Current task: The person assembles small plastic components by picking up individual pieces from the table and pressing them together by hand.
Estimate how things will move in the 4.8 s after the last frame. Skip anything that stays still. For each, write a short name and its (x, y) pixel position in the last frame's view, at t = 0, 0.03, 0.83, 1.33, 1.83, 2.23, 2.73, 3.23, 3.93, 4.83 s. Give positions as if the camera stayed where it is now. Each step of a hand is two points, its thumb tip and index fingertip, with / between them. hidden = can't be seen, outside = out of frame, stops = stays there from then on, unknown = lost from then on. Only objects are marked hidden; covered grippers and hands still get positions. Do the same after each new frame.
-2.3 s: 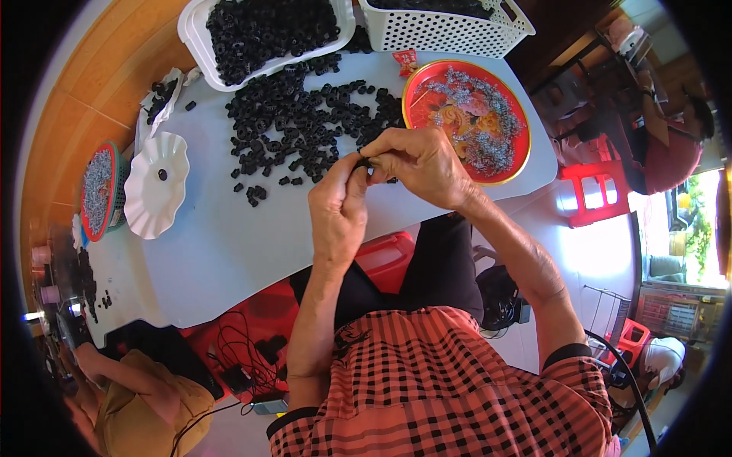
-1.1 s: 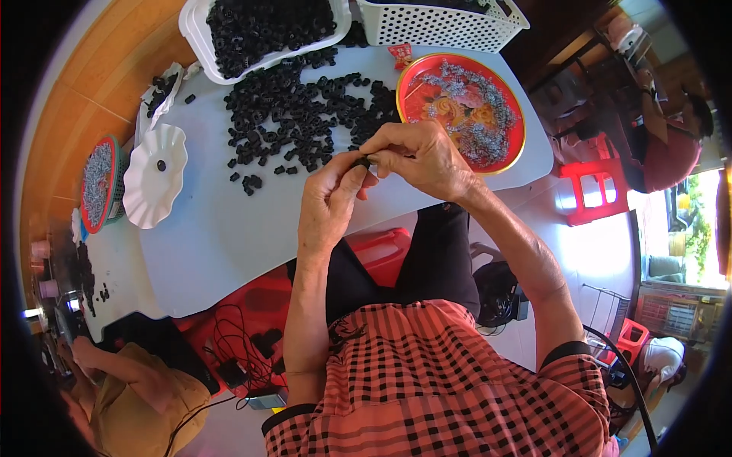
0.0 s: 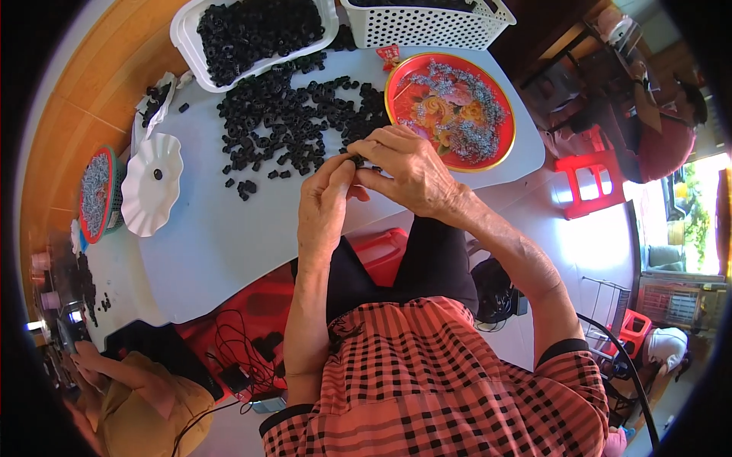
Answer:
black plastic housing: hidden hidden hidden hidden hidden (279, 131) (289, 152) (341, 154) (360, 157) (366, 160)
left hand: (348, 163)/(362, 155) (347, 163)/(362, 156) (343, 163)/(367, 168) (327, 154)/(358, 170) (323, 187)/(334, 183) (330, 186)/(337, 180) (282, 163)/(285, 151) (330, 155)/(337, 144) (353, 161)/(354, 148) (363, 165)/(363, 151)
right hand: (365, 173)/(355, 146) (365, 173)/(355, 146) (362, 178)/(350, 143) (355, 172)/(352, 142) (320, 67)/(319, 58) (287, 132)/(278, 125) (300, 160)/(281, 146) (393, 119)/(388, 109) (425, 101)/(420, 98) (408, 111)/(401, 106)

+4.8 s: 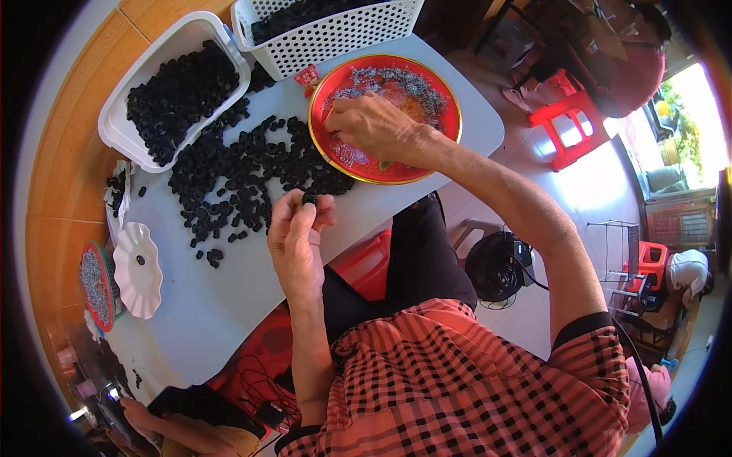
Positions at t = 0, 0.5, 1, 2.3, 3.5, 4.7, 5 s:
black plastic housing: (309, 199) (313, 198) (265, 203) (281, 226) (290, 223) (245, 252) (271, 229)
small black plastic insert: hidden hidden hidden hidden hidden (247, 240) (279, 223)
tiny metal spring: hidden hidden hidden (352, 106) (288, 216) hidden hidden
left hand: (306, 206)/(304, 190) (310, 203)/(310, 189) (259, 212)/(257, 197) (280, 234)/(275, 219) (291, 229)/(288, 217) (246, 260)/(249, 243) (270, 236)/(276, 219)
right hand: (343, 129)/(335, 125) (342, 107)/(337, 100) (335, 244)/(325, 233) (360, 105)/(353, 98) (299, 215)/(298, 211) (254, 239)/(249, 231) (286, 221)/(278, 218)

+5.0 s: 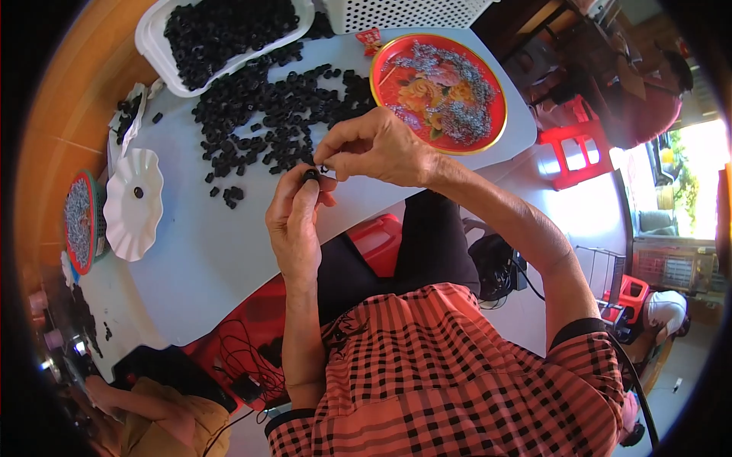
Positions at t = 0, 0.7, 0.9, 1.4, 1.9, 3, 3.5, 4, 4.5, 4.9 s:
black plastic housing: (311, 175) (340, 165) (340, 166) (337, 166) (340, 161) (348, 159) (350, 158) (348, 161) (343, 162) (343, 163)
small black plastic insert: (324, 169) (347, 162) hidden hidden hidden hidden hidden hidden hidden hidden
left hand: (309, 182)/(317, 166) (339, 169)/(346, 157) (339, 168)/(346, 157) (342, 168)/(344, 157) (341, 166)/(349, 154) (348, 162)/(359, 152) (348, 166)/(358, 158) (347, 167)/(357, 160) stops
right hand: (333, 167)/(323, 164) (350, 159)/(340, 150) (355, 160)/(342, 154) (355, 157)/(341, 155) (352, 150)/(342, 146) (360, 147)/(354, 143) (361, 151)/(352, 145) (361, 155)/(351, 153) (355, 151)/(347, 148) (357, 160)/(347, 155)

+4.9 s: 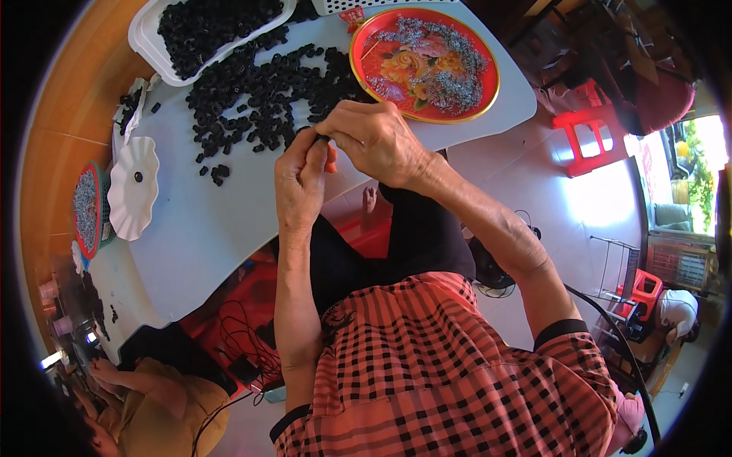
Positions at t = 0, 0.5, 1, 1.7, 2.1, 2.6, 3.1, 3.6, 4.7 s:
black plastic housing: (323, 138) (322, 136) (319, 137) (318, 140) (321, 144) (324, 149) (325, 84) hidden hidden
left hand: (322, 139)/(334, 138) (317, 141)/(328, 135) (310, 139)/(327, 155) (305, 140)/(322, 150) (307, 146)/(314, 154) (263, 148)/(302, 149) (299, 165)/(313, 171) (307, 168)/(318, 170) (283, 160)/(281, 147)
right hand: (336, 134)/(325, 129) (333, 153)/(314, 118) (327, 153)/(308, 115) (321, 156)/(308, 117) (317, 165)/(313, 133) (325, 168)/(313, 136) (318, 103)/(317, 77) (278, 47)/(270, 37) (293, 158)/(282, 150)

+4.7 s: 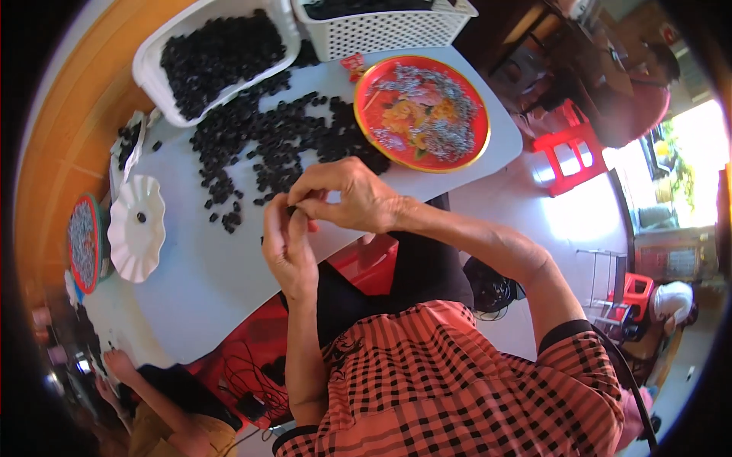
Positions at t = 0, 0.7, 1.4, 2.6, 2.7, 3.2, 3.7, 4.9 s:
black plastic housing: (293, 211) (337, 187) (341, 188) (333, 196) (332, 196) (299, 275) (288, 225) (326, 197)
small black plastic insert: hidden (265, 241) (265, 241) (265, 241) (265, 241) (267, 241) (299, 223) (332, 194)
tiny metal spring: hidden hidden (386, 136) (326, 194) (328, 189) hidden hidden hidden
left hand: (298, 209)/(294, 194) (331, 192)/(334, 180) (336, 193)/(339, 182) (331, 200)/(336, 188) (330, 200)/(337, 190) (296, 282)/(301, 267) (284, 233)/(289, 220) (324, 198)/(334, 193)
right hand: (307, 207)/(296, 198) (393, 128)/(390, 125) (396, 137)/(399, 133) (344, 189)/(328, 182) (345, 187)/(332, 179) (279, 239)/(267, 233) (311, 225)/(301, 218) (340, 190)/(330, 188)

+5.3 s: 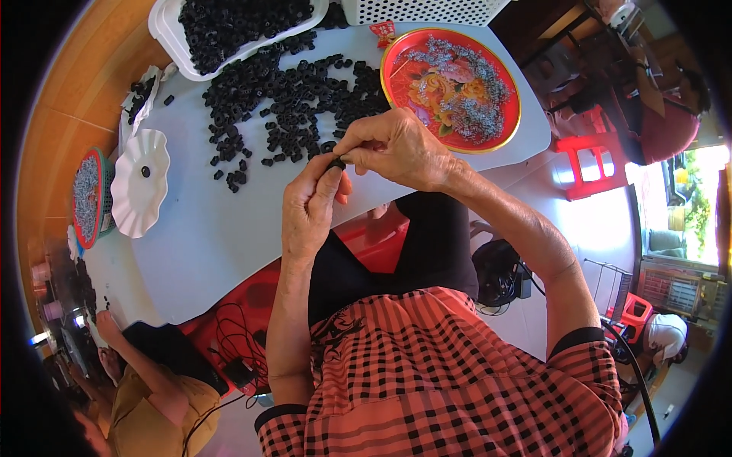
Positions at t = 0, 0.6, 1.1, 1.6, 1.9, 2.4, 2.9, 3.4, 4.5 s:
black plastic housing: (336, 165) (337, 163) (334, 153) (328, 152) (331, 158) (352, 157) (352, 146) hidden (335, 153)
left hand: (338, 166)/(349, 160) (338, 165)/(349, 162) (330, 158)/(344, 152) (321, 155)/(343, 165) (318, 154)/(335, 161) (345, 162)/(356, 165) (344, 155)/(353, 162) (347, 156)/(355, 163) (304, 144)/(344, 150)
right hand: (353, 155)/(342, 154) (351, 157)/(342, 153) (351, 165)/(338, 127) (338, 172)/(327, 142) (332, 172)/(324, 144) (351, 177)/(343, 145) (348, 168)/(342, 133) (354, 168)/(343, 139) (340, 169)/(335, 135)

